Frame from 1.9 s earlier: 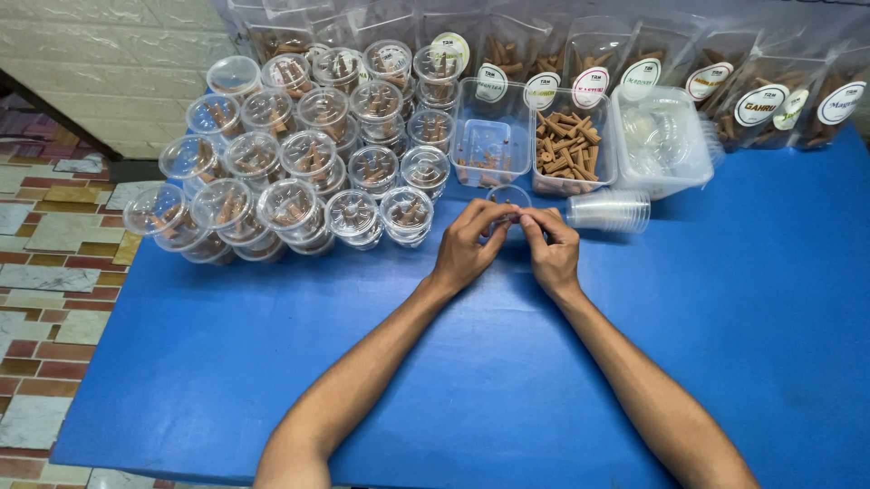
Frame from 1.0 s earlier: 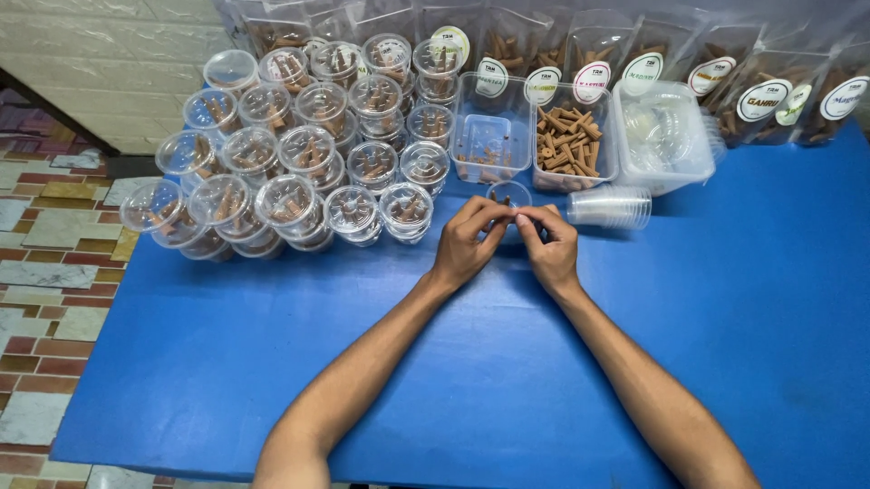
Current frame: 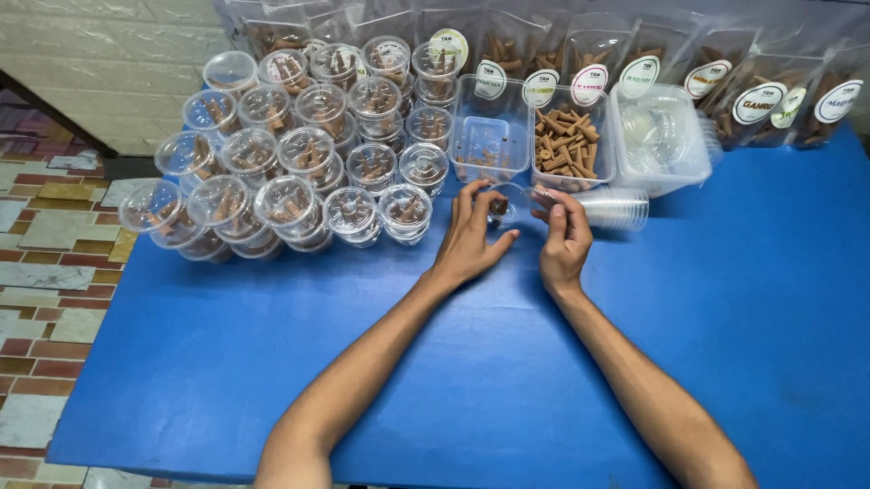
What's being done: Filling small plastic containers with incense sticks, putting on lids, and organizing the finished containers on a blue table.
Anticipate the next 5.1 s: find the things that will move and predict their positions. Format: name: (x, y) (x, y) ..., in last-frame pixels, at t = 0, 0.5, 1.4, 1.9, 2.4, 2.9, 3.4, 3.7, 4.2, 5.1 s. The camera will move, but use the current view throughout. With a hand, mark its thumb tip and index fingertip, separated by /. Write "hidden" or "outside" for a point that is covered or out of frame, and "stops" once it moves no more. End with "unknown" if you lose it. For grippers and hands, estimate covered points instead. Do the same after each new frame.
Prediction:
round clear plastic lid: (545, 198) (534, 203) (508, 209) (507, 206) stops
left hand: (514, 234)/(502, 199) (516, 235)/(501, 215) (507, 231)/(497, 198) (506, 226)/(499, 199) (506, 224)/(500, 196) (506, 222)/(499, 193) (506, 219)/(494, 193) (506, 216)/(494, 199) stops
right hand: (560, 204)/(549, 192) (535, 206)/(526, 185) (510, 219)/(504, 195) (508, 222)/(503, 196) (507, 221)/(503, 196) (506, 221)/(502, 197) (510, 218)/(507, 195) (515, 218)/(514, 189) (510, 221)/(519, 184) (510, 218)/(505, 204)

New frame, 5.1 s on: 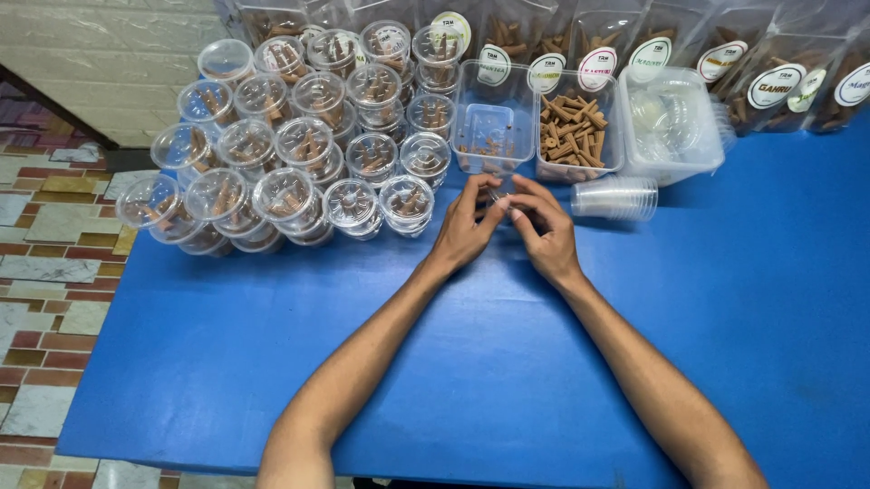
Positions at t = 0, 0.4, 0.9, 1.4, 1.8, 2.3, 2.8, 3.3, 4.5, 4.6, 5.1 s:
small clear plastic cup with incense cones: (503, 201) (506, 200) (510, 200) (519, 194) (475, 120) (430, 99) stops
round clear plastic lid: (504, 194) (506, 194) (510, 196) (518, 190) (473, 110) (429, 90) stops
stack of nested clear plastic cups: (616, 197) (616, 197) (616, 197) (616, 197) (616, 197) (616, 197) (616, 197) (616, 197) (635, 202) stops
left hand: (506, 201)/(500, 182) (507, 204)/(495, 187) (500, 205)/(497, 181) (499, 194)/(509, 165) (450, 125)/(446, 95) (421, 111)/(415, 87) (420, 114)/(411, 91) (424, 115)/(415, 90) (586, 220)/(611, 186) (586, 219)/(610, 185) (580, 219)/(601, 187)
right hand: (513, 209)/(508, 195) (526, 204)/(520, 183) (527, 202)/(523, 179) (527, 203)/(529, 169) (485, 133)/(489, 104) (428, 100)/(436, 82) (426, 103)/(437, 83) (452, 106)/(463, 86) (625, 215)/(622, 195) stops

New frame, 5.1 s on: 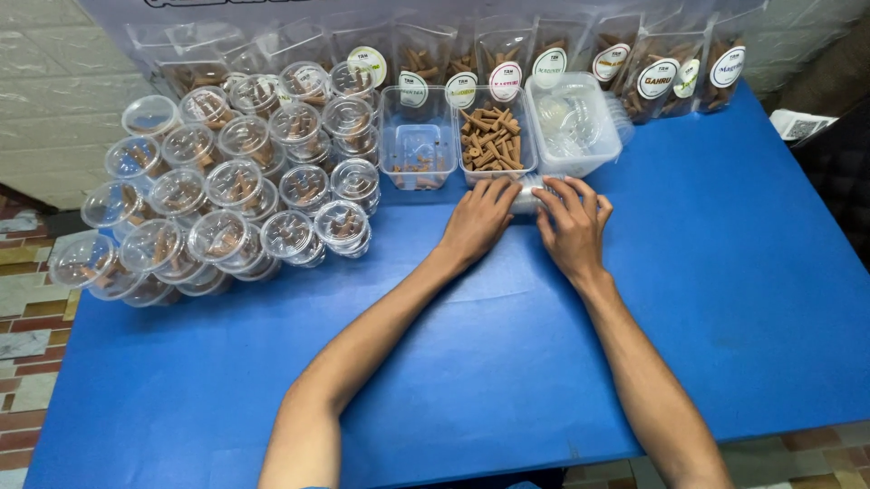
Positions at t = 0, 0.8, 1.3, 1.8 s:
stack of nested clear plastic cups: (553, 196) (529, 199) stops
empty small clear plastic cup: (521, 197) (443, 208) (423, 210) (423, 206)
left hand: (508, 217)/(519, 185) (443, 230)/(431, 188) (430, 230)/(405, 186) (429, 223)/(404, 185)
right hand: (542, 209)/(535, 191) (513, 202)/(505, 188) (398, 167)/(389, 158) (397, 175)/(393, 170)

